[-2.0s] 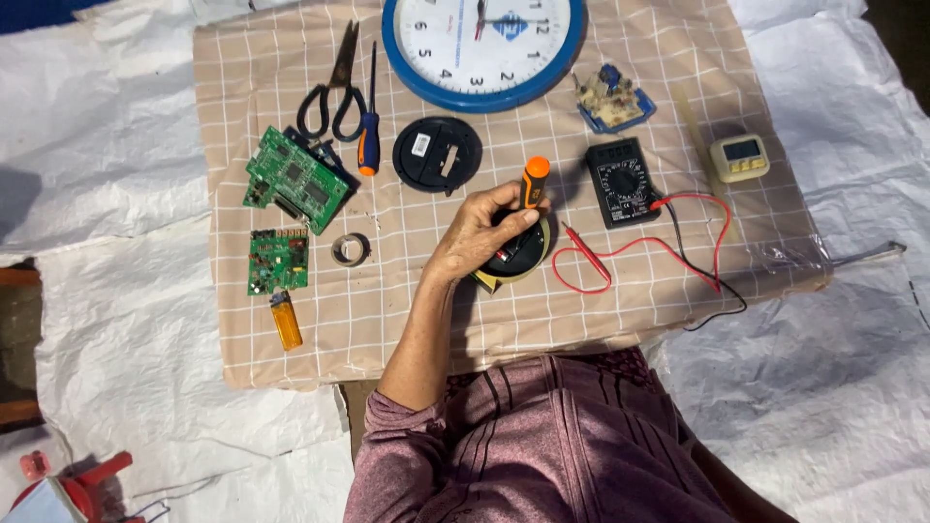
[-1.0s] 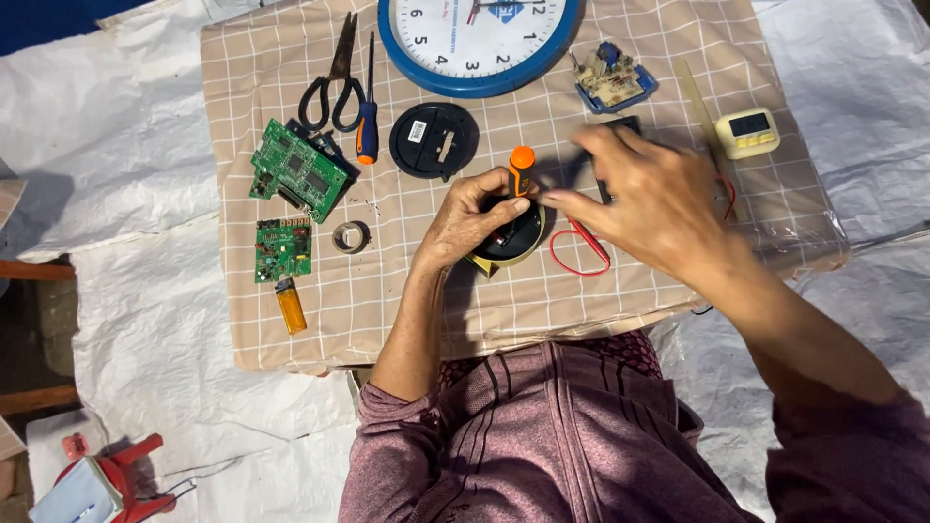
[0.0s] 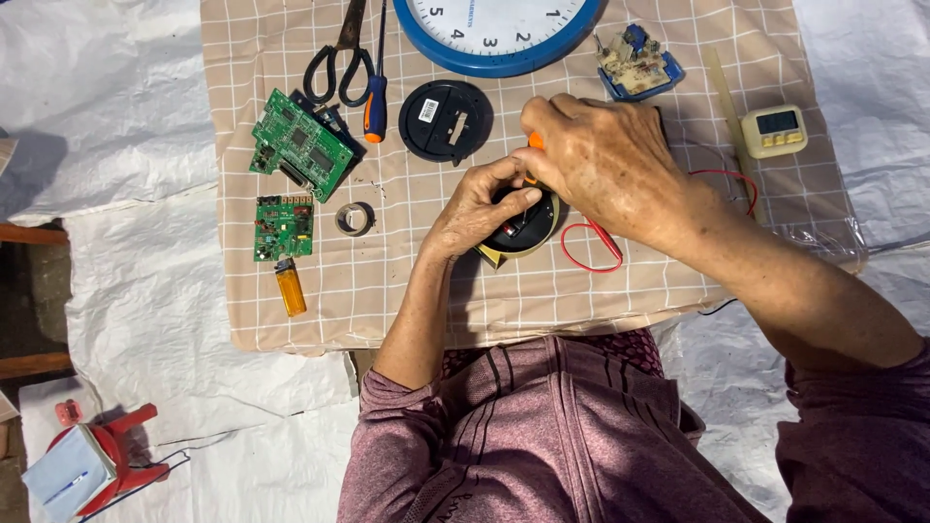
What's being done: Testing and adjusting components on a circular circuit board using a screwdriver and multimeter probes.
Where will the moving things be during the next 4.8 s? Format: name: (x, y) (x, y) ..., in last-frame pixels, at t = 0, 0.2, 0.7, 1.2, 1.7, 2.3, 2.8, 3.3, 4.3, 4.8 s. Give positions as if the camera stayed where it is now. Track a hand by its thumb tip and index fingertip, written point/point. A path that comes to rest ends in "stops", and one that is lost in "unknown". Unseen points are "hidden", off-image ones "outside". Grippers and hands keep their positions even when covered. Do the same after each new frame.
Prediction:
orange and black screwdriver: (533, 151) (530, 160) (526, 150) (526, 172) (515, 162) (514, 161) (523, 152) (525, 147) (554, 154) (563, 163)
left hand: (538, 194)/(542, 186) (532, 192)/(523, 197) (533, 192)/(544, 184) (532, 191)/(537, 189) (527, 192)/(530, 191) (529, 193)/(531, 195) (523, 189)/(534, 183) (533, 188)/(540, 182) (511, 210)/(507, 200) (497, 232)/(492, 228)
right hand: (520, 150)/(545, 135) (522, 171)/(513, 128) (509, 150)/(542, 135) (534, 150)/(518, 135) (517, 178)/(485, 114) (519, 174)/(492, 127) (529, 156)/(491, 110) (525, 157)/(494, 94) (543, 167)/(551, 151) (552, 177)/(550, 159)

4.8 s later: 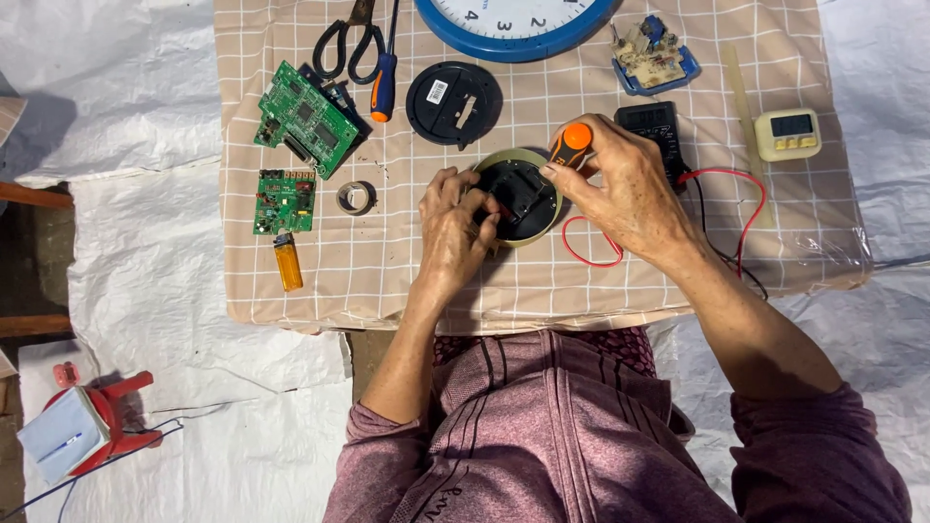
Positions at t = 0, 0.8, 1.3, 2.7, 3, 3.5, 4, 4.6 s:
orange and black screwdriver: (567, 154) (553, 155) (546, 157) (543, 166) stops
right hand: (555, 167)/(553, 149) (544, 165)/(545, 148) (536, 171)/(538, 151) (533, 178)/(530, 161) (535, 171)/(532, 154) (536, 171)/(531, 156) (536, 178)/(525, 161) (535, 181)/(523, 155)

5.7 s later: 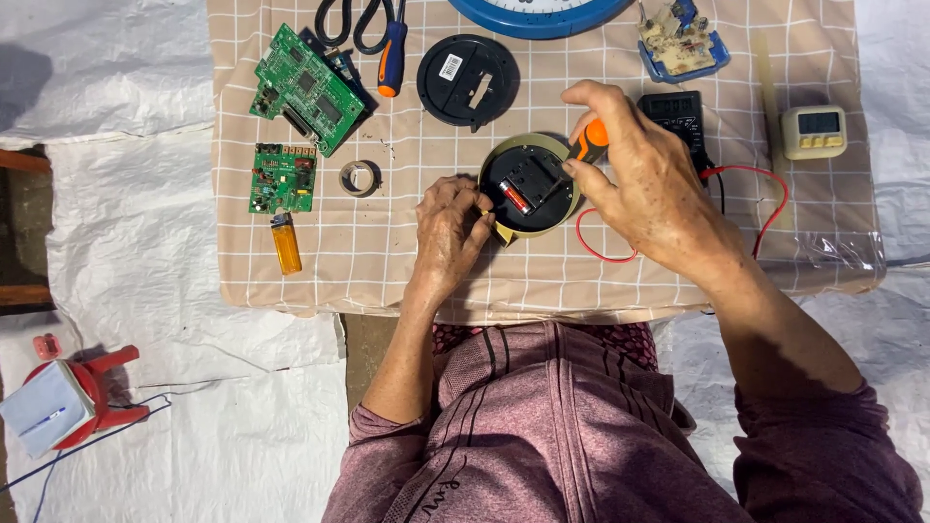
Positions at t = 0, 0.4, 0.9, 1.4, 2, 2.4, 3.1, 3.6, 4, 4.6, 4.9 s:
orange and black screwdriver: (584, 150) (579, 151) (577, 150) (597, 149) (625, 151) (627, 151) (590, 158) (582, 155) (572, 148) stops
left hand: (487, 217)/(488, 209) (487, 217)/(488, 208) (490, 215)/(490, 200) (524, 214)/(526, 195) (542, 187)/(539, 191) (541, 189)/(536, 188) (490, 199)/(485, 203) (494, 206)/(489, 207) (491, 199)/(489, 199) (505, 159)/(511, 149) (501, 156)/(507, 149)
right hand: (572, 172)/(569, 100) (584, 171)/(558, 106) (578, 172)/(555, 105) (604, 169)/(580, 95) (625, 165)/(621, 90) (626, 166)/(625, 89) (581, 171)/(578, 107) (578, 170)/(569, 105) (570, 164)/(559, 100) (575, 154)/(555, 104) (570, 153)/(549, 102)

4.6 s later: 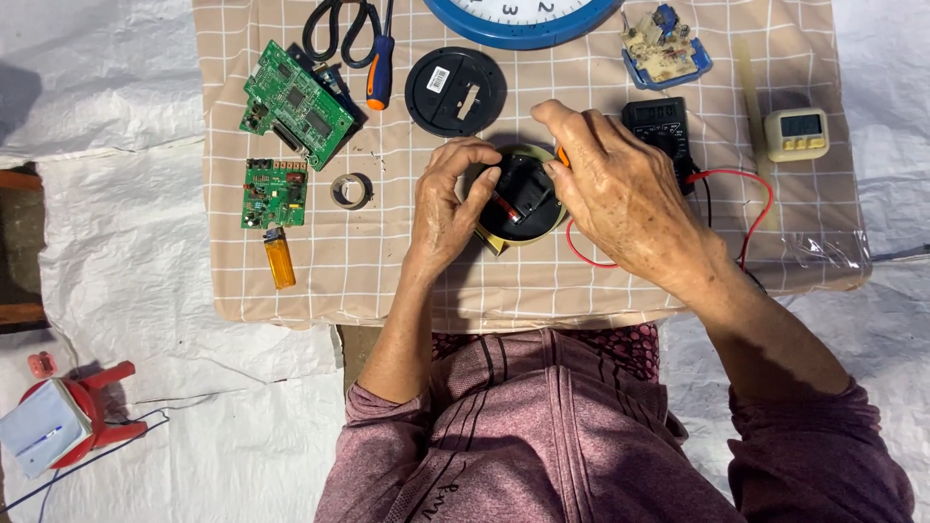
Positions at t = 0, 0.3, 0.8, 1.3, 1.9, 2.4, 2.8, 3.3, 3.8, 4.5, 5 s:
orange and black screwdriver: (561, 157) (558, 155) (556, 156) (559, 155) (553, 165) (558, 158) (551, 163) (541, 146) (532, 162) (550, 153) (550, 164)
left hand: (494, 172)/(500, 162) (490, 169)/(496, 161) (493, 169)/(499, 162) (499, 168)/(505, 162) (515, 179)/(523, 157) (546, 187)/(556, 168) (546, 184)/(565, 168) (545, 186)/(553, 180) (545, 188)/(557, 180) (547, 193)/(563, 181) (547, 191)/(532, 199)
right hand: (562, 167)/(540, 119) (557, 165)/(535, 118) (555, 165)/(534, 120) (556, 164)/(535, 118) (558, 174)/(529, 133) (552, 169)/(538, 134) (567, 163)/(532, 122) (511, 158)/(567, 129) (551, 156)/(547, 151) (533, 165)/(563, 142) (541, 190)/(539, 127)

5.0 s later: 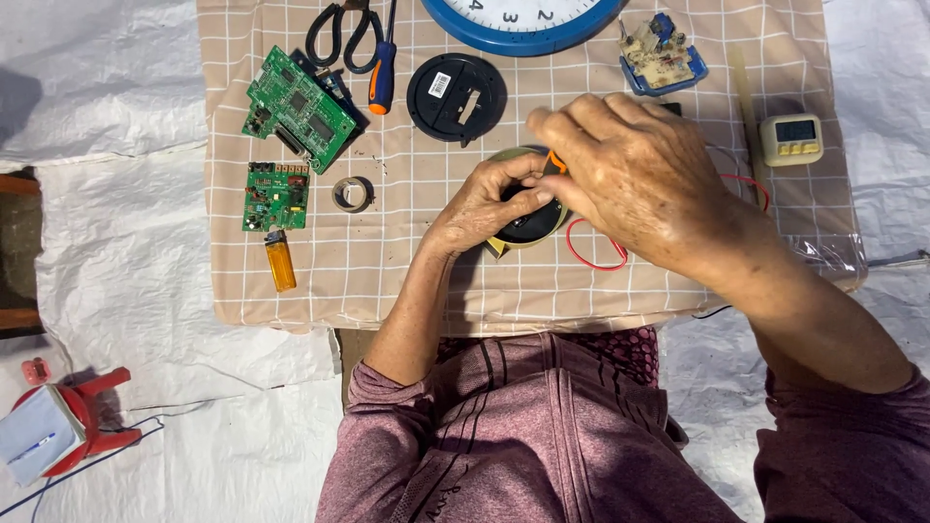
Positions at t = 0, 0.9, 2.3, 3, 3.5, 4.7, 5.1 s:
orange and black screwdriver: (554, 164) (553, 152) (550, 152) (556, 144) (601, 151) (704, 259) (666, 219)
left hand: (551, 191)/(536, 199) (547, 188)/(564, 181) (550, 190)/(549, 179) (553, 189)/(560, 128) (511, 194)/(511, 196) (436, 263)/(437, 249) (429, 254)/(431, 242)
right hand: (545, 190)/(544, 128) (535, 162)/(550, 110) (529, 160)/(534, 113) (540, 151)/(537, 103) (600, 133)/(610, 85) (772, 216)/(758, 188) (734, 181)/(716, 157)

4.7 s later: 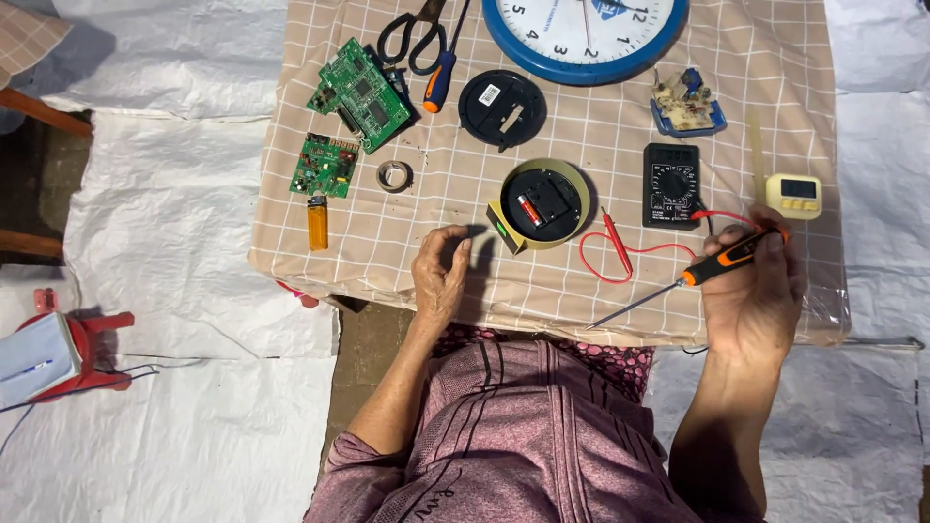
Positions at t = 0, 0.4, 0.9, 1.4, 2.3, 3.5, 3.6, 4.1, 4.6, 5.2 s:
orange and black screwdriver: (705, 270) (676, 231) (665, 202) (642, 207) (677, 200) (616, 185) (615, 185) (615, 183) (609, 184) (605, 182)
left hand: (464, 241)/(466, 232) (459, 233)/(461, 225) (492, 229)/(479, 214) (549, 225)/(552, 212) (553, 206)/(554, 202) (533, 225)/(527, 181) (532, 225)/(527, 182) (532, 225)/(527, 183) (533, 224)/(527, 184) (493, 243)/(487, 218)
right hand: (768, 238)/(759, 214) (740, 203)/(727, 184) (715, 202)/(726, 189) (674, 203)/(685, 188) (717, 199)/(730, 186) (622, 179)/(632, 160) (621, 178)/(632, 159) (619, 179)/(631, 157) (611, 181)/(623, 158) (609, 178)/(619, 154)

